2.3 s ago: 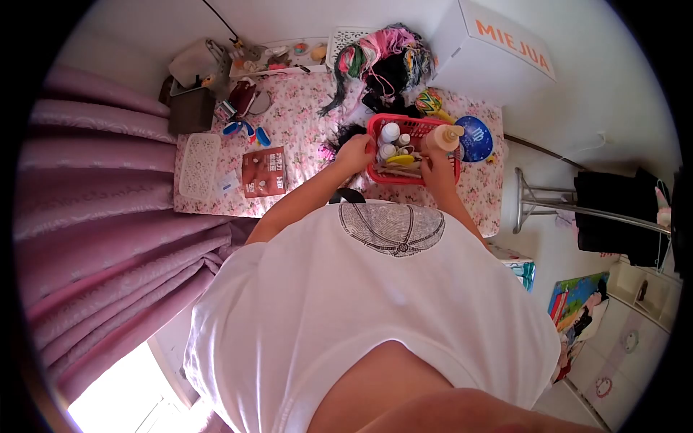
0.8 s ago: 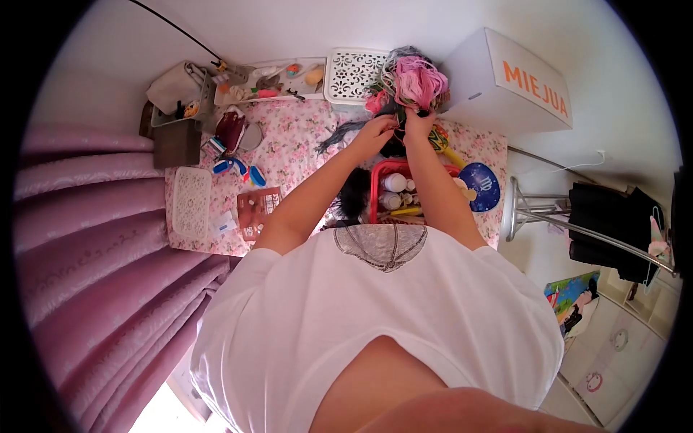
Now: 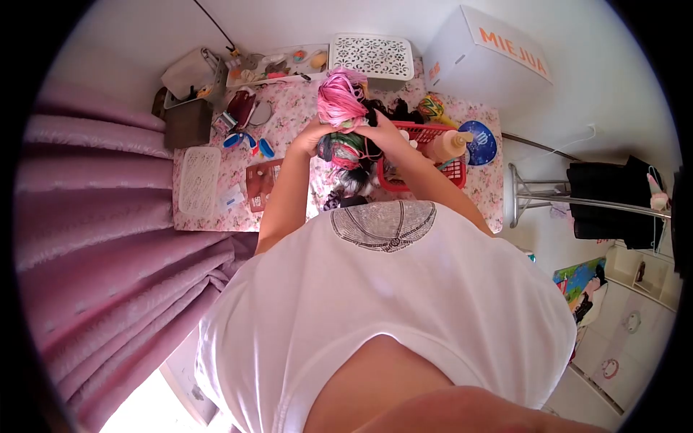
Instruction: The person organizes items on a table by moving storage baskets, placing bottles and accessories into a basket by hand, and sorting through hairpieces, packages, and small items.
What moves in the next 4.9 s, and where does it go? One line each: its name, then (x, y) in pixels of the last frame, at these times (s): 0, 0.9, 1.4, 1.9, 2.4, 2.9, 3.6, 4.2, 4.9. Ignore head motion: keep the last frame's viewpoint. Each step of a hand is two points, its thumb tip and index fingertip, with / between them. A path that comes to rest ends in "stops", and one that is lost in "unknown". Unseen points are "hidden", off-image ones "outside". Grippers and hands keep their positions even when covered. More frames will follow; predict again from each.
red plastic basket of toiletries: (422, 157) (420, 156) (418, 155) (418, 148) (391, 91) (378, 55) (377, 50) stops
bundle of multicolored hairpieces: (344, 121) (318, 166) (334, 155) (334, 155) (334, 155) (334, 155) (334, 155) (324, 154) (314, 154)
black fluffy hairpiece: (355, 179) (355, 179) (355, 179) (355, 179) (355, 179) (355, 179) (355, 179) (354, 155) (351, 158)
left hand: (339, 123)/(341, 106) (364, 156)/(358, 147) (390, 179)/(389, 176) (382, 161)/(386, 158) (347, 106)/(349, 106) (336, 64)/(337, 63) (340, 66)/(339, 58) (298, 132)/(297, 126) (293, 167)/(283, 159)
right hand: (354, 126)/(354, 109) (432, 159)/(431, 154) (455, 175)/(457, 168) (454, 177)/(452, 171) (437, 117)/(434, 105) (423, 72)/(422, 66) (422, 70)/(415, 67) (350, 152)/(359, 136) (366, 131)/(366, 119)

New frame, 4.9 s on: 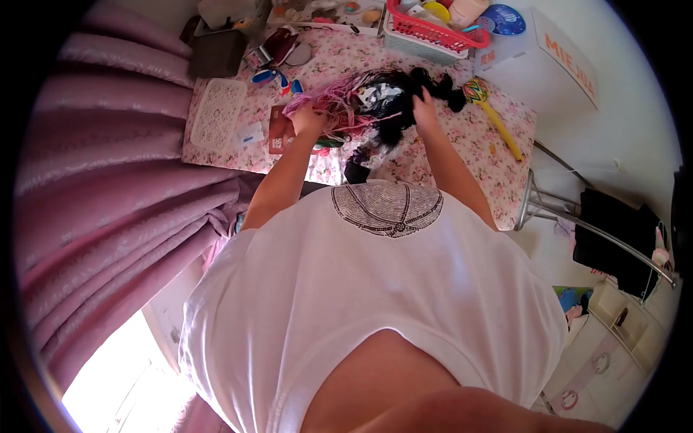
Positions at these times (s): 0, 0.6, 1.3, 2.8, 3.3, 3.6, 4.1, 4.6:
bundle of multicolored hairpieces: (355, 104) (419, 108) (461, 129) (454, 131) (461, 128) stops
black fluffy hairpiece: (395, 117) (405, 126) (416, 138) (357, 108) (370, 102) (381, 102) (368, 93) (353, 63)
left hand: (325, 115)/(315, 105) (414, 103)/(420, 90) (369, 107)/(373, 102) (361, 107)/(348, 92) (371, 109)/(361, 89) (377, 103)/(364, 88) (356, 84)/(355, 83) (341, 59)/(343, 52)
right hand: (411, 95)/(413, 83) (413, 123)/(426, 95) (455, 154)/(484, 144) (435, 122)/(439, 116) (381, 113)/(379, 108) (390, 113)/(393, 101) (380, 100)/(382, 92) (366, 69)/(364, 65)

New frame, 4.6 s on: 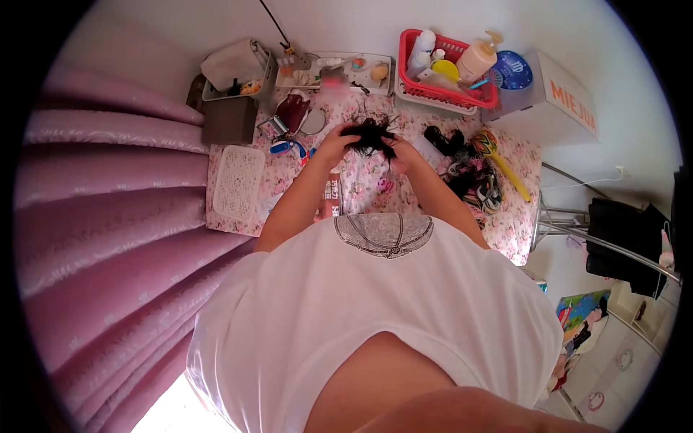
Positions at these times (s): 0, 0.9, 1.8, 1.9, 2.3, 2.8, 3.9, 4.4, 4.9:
black fluffy hairpiece: (370, 136) (375, 87) stops
maroon and white cloth: (291, 111) (291, 111) (336, 92) (350, 104) (395, 143) (422, 161) stops
round blue compact mirror: (313, 121) (313, 121) (336, 119) (339, 119) (349, 118) (349, 117) (355, 77) (365, 127) (365, 127)
long white tray of small items: (334, 74) (334, 74) (334, 74) (334, 74) (334, 74) (334, 74) (334, 74) (334, 74) (333, 94)
left hand: (359, 135)/(359, 125) (315, 131)/(310, 124) (336, 121)/(336, 111) (347, 130)/(351, 121) (339, 136)/(338, 130) (346, 124)/(340, 115) (331, 125)/(334, 123) (328, 130)/(331, 127) (320, 124)/(323, 121)
right hand: (382, 139)/(379, 133) (386, 106)/(384, 110) (360, 116)/(355, 115) (370, 118)/(368, 114) (418, 141)/(424, 131) (356, 128)/(360, 112) (359, 83)/(361, 86) (355, 98)/(365, 87) (362, 118)/(365, 116)

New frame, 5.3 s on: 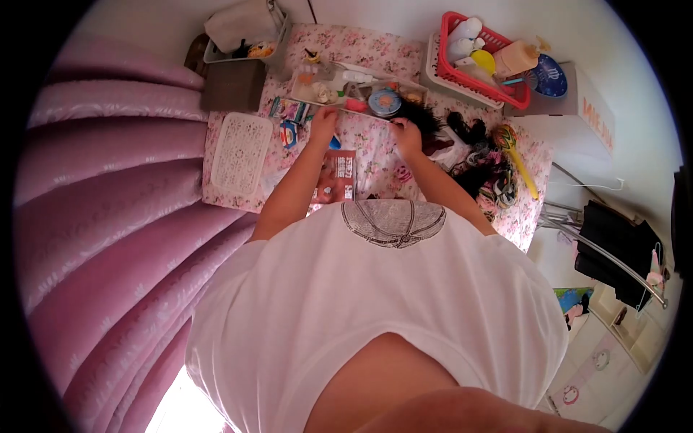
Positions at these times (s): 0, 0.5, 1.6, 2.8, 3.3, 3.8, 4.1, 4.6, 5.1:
small teal and white box: (289, 109) (289, 109) (295, 109) (363, 116) (416, 131) (486, 70) (457, 53) (485, 76) (485, 76)
left hand: (335, 113)/(336, 109) (328, 134)/(332, 131) (312, 116)/(277, 105) (362, 124)/(359, 116) (404, 143)/(406, 137) (395, 106)/(398, 103) (367, 108)/(371, 103) (315, 115)/(316, 116) (321, 111)/(321, 115)
right hand: (391, 125)/(394, 122) (400, 139)/(401, 130) (384, 150)/(385, 146) (375, 155)/(385, 136) (414, 153)/(416, 145) (479, 84)/(486, 78) (469, 70)/(473, 62) (445, 107)/(449, 98) (415, 135)/(412, 129)

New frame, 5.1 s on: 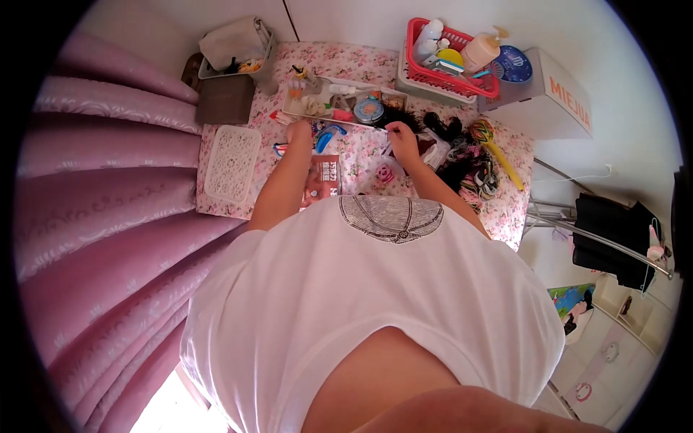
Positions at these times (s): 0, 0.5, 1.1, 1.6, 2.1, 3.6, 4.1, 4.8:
slim red and white carton: (284, 119) (368, 106) (474, 78) (466, 72) stops
blue cartoon toy case: (319, 139) (319, 139) (319, 139) (319, 139) (307, 145) (376, 165) (398, 190) (404, 193)
left hand: (306, 121)/(305, 124) (368, 116)/(375, 109) (341, 113)/(347, 113) (323, 141)/(326, 138) (302, 151)/(287, 143) (363, 147)/(361, 138) (382, 163)/(391, 152) (391, 169)/(389, 155)
right hand: (392, 133)/(388, 128) (386, 122)/(382, 130) (476, 98)/(466, 95) (462, 95)/(454, 93) (390, 131)/(386, 131) (396, 163)/(400, 143) (395, 181)/(407, 156) (391, 191)/(408, 156)

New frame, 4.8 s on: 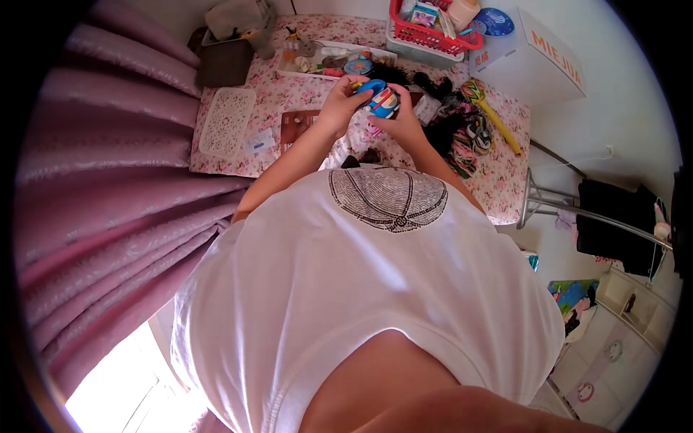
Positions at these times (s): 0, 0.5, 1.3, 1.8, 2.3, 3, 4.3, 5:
maroon and white cloth: (422, 105) (422, 105) (422, 105) (422, 105) (422, 105) (422, 105) (422, 105) (400, 98)
blue cartoon toy case: (379, 99) (384, 90) (386, 97) (379, 95) (368, 103) (356, 77) (327, 52) (325, 53)
left hand: (370, 93)/(369, 80) (373, 85)/(373, 68) (379, 88)/(383, 77) (386, 100)/(383, 84) (369, 98)/(377, 82) (359, 82)/(358, 73) (334, 50)/(323, 52) (330, 73)/(328, 66)
right hand: (372, 116)/(388, 86) (399, 91)/(377, 99) (401, 94)/(381, 102) (373, 111)/(379, 91) (373, 114)/(375, 86) (363, 98)/(368, 68) (374, 57)/(373, 48) (401, 105)/(426, 92)

